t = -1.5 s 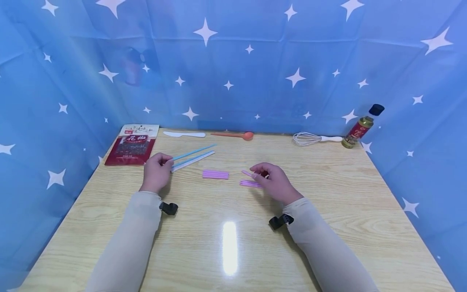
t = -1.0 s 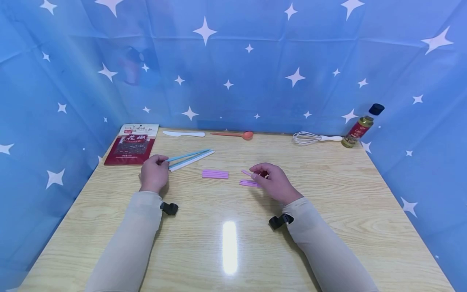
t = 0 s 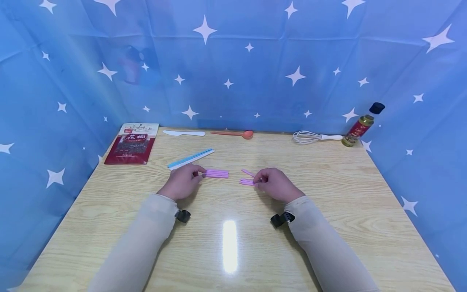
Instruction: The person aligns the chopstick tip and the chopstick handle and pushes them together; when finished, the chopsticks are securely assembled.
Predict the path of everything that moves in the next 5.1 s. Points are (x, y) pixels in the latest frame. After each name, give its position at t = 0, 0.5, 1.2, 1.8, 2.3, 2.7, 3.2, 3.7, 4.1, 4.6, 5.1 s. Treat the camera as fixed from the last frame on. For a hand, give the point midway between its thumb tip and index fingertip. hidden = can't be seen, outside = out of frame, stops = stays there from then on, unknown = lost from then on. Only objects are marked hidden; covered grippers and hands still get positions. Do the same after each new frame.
pink chopstick handle: (215, 177) (215, 177) (210, 185) (215, 176) (219, 177) (220, 181) (221, 177) (220, 172) (220, 173) (219, 172) (199, 163)
pink chopstick tip: (249, 184) (249, 184) (248, 183) (245, 177) (241, 178) (242, 181) (243, 177) (244, 173) (243, 174) (243, 173) (221, 160)
left hand: (209, 174) (212, 179) (207, 184) (214, 177) (216, 178) (217, 180) (218, 177) (216, 174) (216, 176) (215, 173) (191, 166)
right hand: (261, 185) (261, 188) (262, 187) (257, 179) (257, 179) (256, 180) (256, 178) (258, 175) (258, 176) (257, 176) (258, 171)

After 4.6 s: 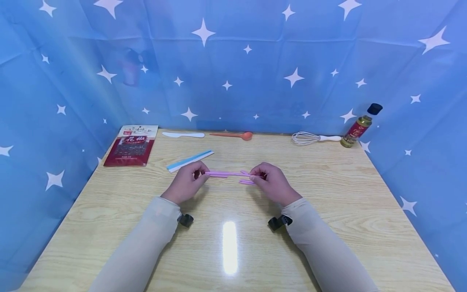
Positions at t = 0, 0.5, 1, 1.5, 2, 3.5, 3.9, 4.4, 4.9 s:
pink chopstick handle: (218, 173) (199, 164) (189, 171) (193, 168) stops
pink chopstick tip: (242, 174) (220, 161) (208, 158) stops
left hand: (214, 174) (191, 167) (178, 173) (204, 174) (211, 180) stops
right hand: (256, 177) (257, 172) (258, 172) (259, 178) (261, 186) (259, 182) stops

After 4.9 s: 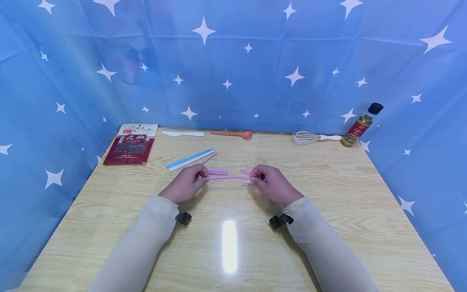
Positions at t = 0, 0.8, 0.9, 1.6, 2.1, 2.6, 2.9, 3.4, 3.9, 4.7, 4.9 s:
pink chopstick handle: (219, 178) (217, 177) (211, 173) (188, 163) stops
pink chopstick tip: (242, 178) (240, 177) (235, 172) (208, 153) stops
pink chopstick handle: (217, 174) (217, 174) (217, 174) (217, 174) (217, 174) (217, 174) (214, 173) (209, 188) (218, 178) stops
pink chopstick tip: (250, 185) (250, 185) (250, 185) (250, 185) (250, 185) (250, 185) (249, 186) (248, 189) (241, 177) stops
left hand: (214, 179) (212, 176) (206, 173) (180, 169) (203, 171) (211, 176) (210, 178) (203, 187) (213, 179) stops
right hand: (257, 180) (255, 178) (256, 175) (256, 175) (258, 182) (260, 186) (261, 189) (261, 189) (253, 179) stops

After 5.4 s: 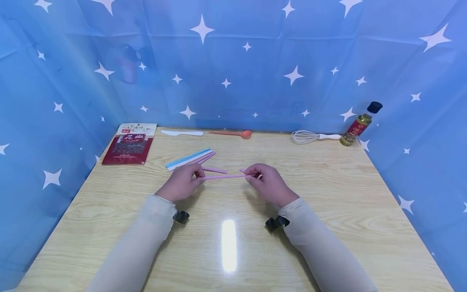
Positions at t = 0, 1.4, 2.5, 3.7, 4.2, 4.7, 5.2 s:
pink chopstick handle: (213, 178) (189, 170) hidden hidden hidden hidden hidden
pink chopstick tip: (236, 176) (208, 159) stops
pink chopstick handle: (215, 170) (215, 170) (215, 170) (214, 181) (217, 180) stops
pink chopstick tip: (243, 171) (243, 171) (243, 171) (244, 183) (241, 179) stops
left hand: (210, 179) (182, 178) (209, 172) (207, 182) (211, 182) stops
right hand: (251, 177) (252, 176) (254, 180) (259, 187) (257, 182) stops

